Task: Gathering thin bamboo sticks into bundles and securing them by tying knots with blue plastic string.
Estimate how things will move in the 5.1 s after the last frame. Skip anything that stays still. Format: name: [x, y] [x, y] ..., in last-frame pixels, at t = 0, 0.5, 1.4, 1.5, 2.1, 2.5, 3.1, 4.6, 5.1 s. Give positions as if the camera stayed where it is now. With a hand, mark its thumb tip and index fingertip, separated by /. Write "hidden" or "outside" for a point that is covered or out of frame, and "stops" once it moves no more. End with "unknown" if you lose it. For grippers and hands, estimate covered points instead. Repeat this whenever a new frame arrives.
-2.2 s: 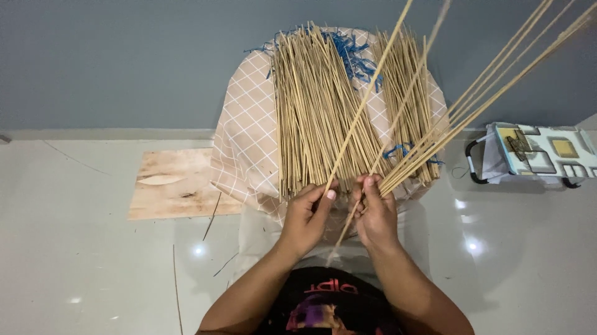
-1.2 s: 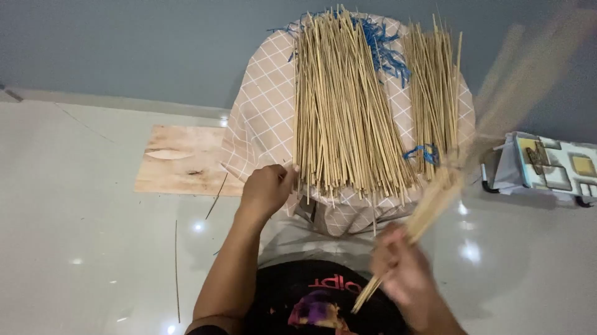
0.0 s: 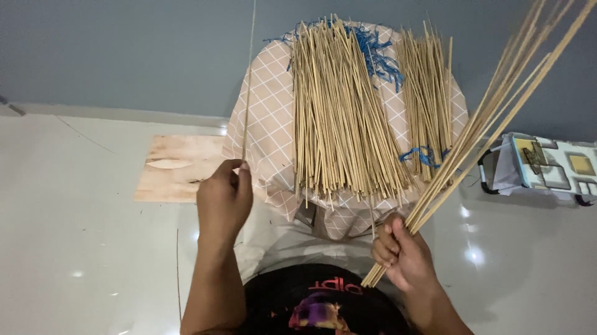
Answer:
bundle of thin bamboo sticks: [476, 138] [500, 186] [504, 112] [507, 112] [503, 124] [508, 112] [367, 109] [234, 76] [226, 78]
left hand: [246, 170]/[245, 166] [371, 241]/[377, 231] [299, 91]/[297, 96] [299, 85]/[295, 93] [292, 79]/[293, 86] [272, 26]/[275, 37] [330, 69]/[347, 72] [268, 110]/[269, 134] [260, 114]/[263, 140]
right hand: [399, 223]/[388, 230] [418, 202]/[399, 223] [433, 149]/[417, 162] [434, 149]/[417, 162] [433, 153]/[419, 165] [435, 152]/[423, 163] [319, 214]/[319, 237] [360, 208]/[357, 204] [370, 225]/[370, 215]

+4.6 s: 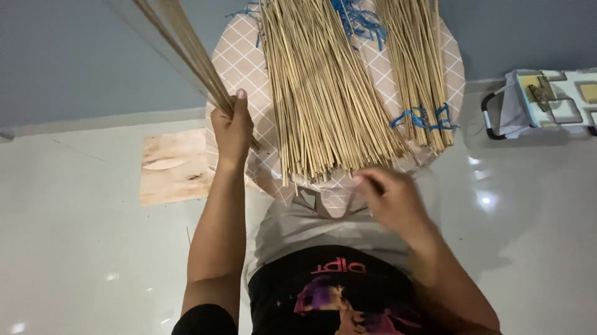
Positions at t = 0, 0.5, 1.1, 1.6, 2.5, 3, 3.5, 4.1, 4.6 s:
bundle of thin bamboo sticks: [194, 61] [185, 64] [179, 65] [177, 70] [216, 81] [137, 56] [167, 50] [166, 49] [240, 56]
left hand: [240, 92]/[246, 119] [232, 98]/[241, 126] [241, 106]/[249, 136] [242, 110]/[249, 140] [290, 147]/[296, 159] [227, 94]/[236, 117] [244, 97]/[255, 124] [245, 99]/[251, 124] [283, 103]/[279, 106]
right hand: [354, 183]/[351, 179] [369, 198]/[368, 188] [353, 186]/[349, 166] [364, 180]/[355, 165] [320, 196]/[318, 184] [387, 175]/[390, 161] [409, 168]/[407, 152] [384, 164]/[381, 149] [390, 169]/[386, 154]

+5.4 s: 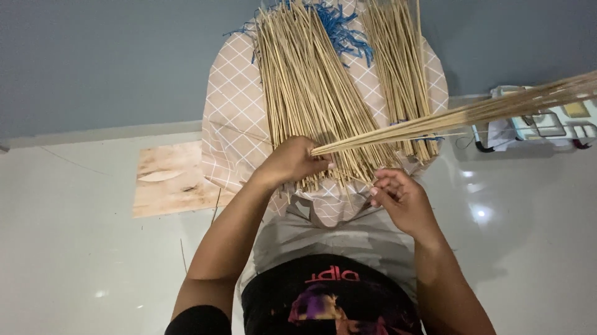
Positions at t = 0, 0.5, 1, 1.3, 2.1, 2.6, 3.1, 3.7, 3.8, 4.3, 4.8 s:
bundle of thin bamboo sticks: [443, 121] [336, 79] [184, 92] [190, 86] [179, 71] [137, 161] [147, 163] [150, 166] [150, 173] [149, 178] [162, 197]
left hand: [325, 164]/[327, 160] [307, 150]/[300, 158] [281, 161]/[293, 144] [291, 157]/[298, 174] [241, 106]/[246, 131] [213, 150]/[238, 177] [252, 175]/[265, 201] [238, 184]/[263, 199] [248, 181]/[269, 199] [261, 183]/[278, 210] [274, 187]/[284, 217]
right hand: [372, 191]/[375, 179] [374, 185]/[372, 175] [334, 195]/[334, 187] [318, 210]/[312, 202] [317, 213]/[310, 211] [314, 213]/[312, 189] [309, 220]/[309, 207] [303, 216]/[305, 218] [305, 215]/[310, 215] [314, 221]/[316, 225] [352, 182]/[324, 175]

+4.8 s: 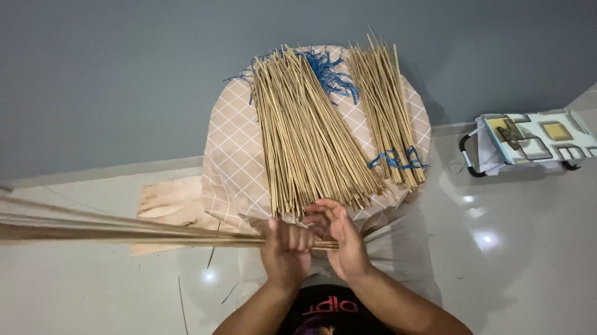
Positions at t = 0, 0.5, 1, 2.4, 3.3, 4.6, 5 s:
bundle of thin bamboo sticks: [163, 234] [160, 209] [192, 143] [199, 229] [262, 206] [264, 254] [222, 257]
piece of blue plastic string: hidden hidden hidden [344, 79] [345, 126] [374, 261] [332, 228]
left hand: [269, 219]/[280, 247] [282, 229]/[285, 255] [288, 231]/[290, 236] [256, 187]/[250, 194] [313, 182]/[318, 187] [351, 257]/[355, 243] [316, 235]/[310, 226]
right hand: [343, 211]/[316, 205] [314, 254]/[309, 258] [308, 264]/[312, 279] [351, 81]/[351, 79] [340, 109]/[331, 102] [373, 211]/[368, 212] [338, 246]/[327, 240]

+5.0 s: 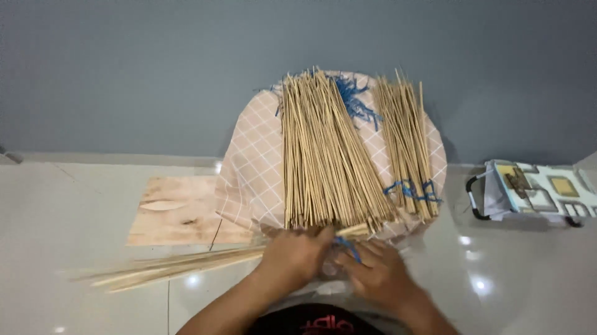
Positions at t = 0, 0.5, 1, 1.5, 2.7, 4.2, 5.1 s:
bundle of thin bamboo sticks: [233, 258] [227, 279] [225, 231] [341, 164] [333, 174] [336, 187] [337, 188]
piece of blue plastic string: [345, 246] [339, 264] [363, 292] [384, 263] [350, 224] [345, 247] [344, 241]
left hand: [329, 250]/[324, 240] [323, 265]/[335, 241] [351, 273]/[352, 261] [381, 270]/[382, 271] [343, 234]/[344, 228] [339, 248]/[341, 242] [334, 238]/[340, 236]
right hand: [348, 265]/[339, 258] [342, 273]/[335, 268] [358, 289]/[352, 277] [370, 275]/[371, 271] [349, 236]/[357, 223] [349, 241]/[345, 238] [354, 241]/[349, 237]

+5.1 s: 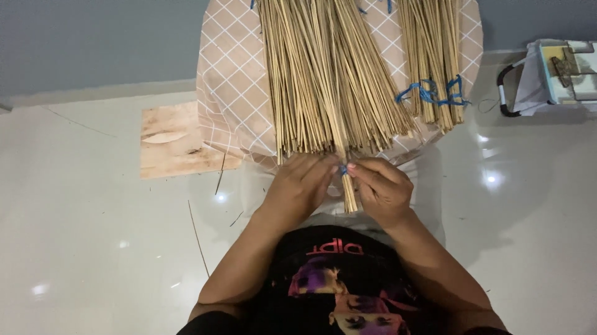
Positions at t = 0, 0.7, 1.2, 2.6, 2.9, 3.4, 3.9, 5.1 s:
bundle of thin bamboo sticks: [332, 107] [330, 102] [327, 96] [145, 16] [284, 82] [428, 17] [428, 37] [419, 37]
piece of blue plastic string: [343, 169] [346, 163] [340, 168] [251, 122] [314, 209] [426, 125] [432, 104] [429, 106]
left hand: [331, 168]/[337, 164] [319, 159]/[321, 158] [330, 167]/[332, 163] [239, 83]/[244, 101] [313, 156]/[309, 171] [297, 167]/[292, 134] [294, 155]/[291, 143] [274, 109]/[272, 107]
right hand: [356, 167]/[349, 164] [375, 166]/[377, 162] [356, 175]/[364, 150] [350, 198]/[344, 183] [327, 219]/[317, 204] [422, 148]/[425, 138] [433, 120]/[444, 106] [386, 167]/[390, 154]

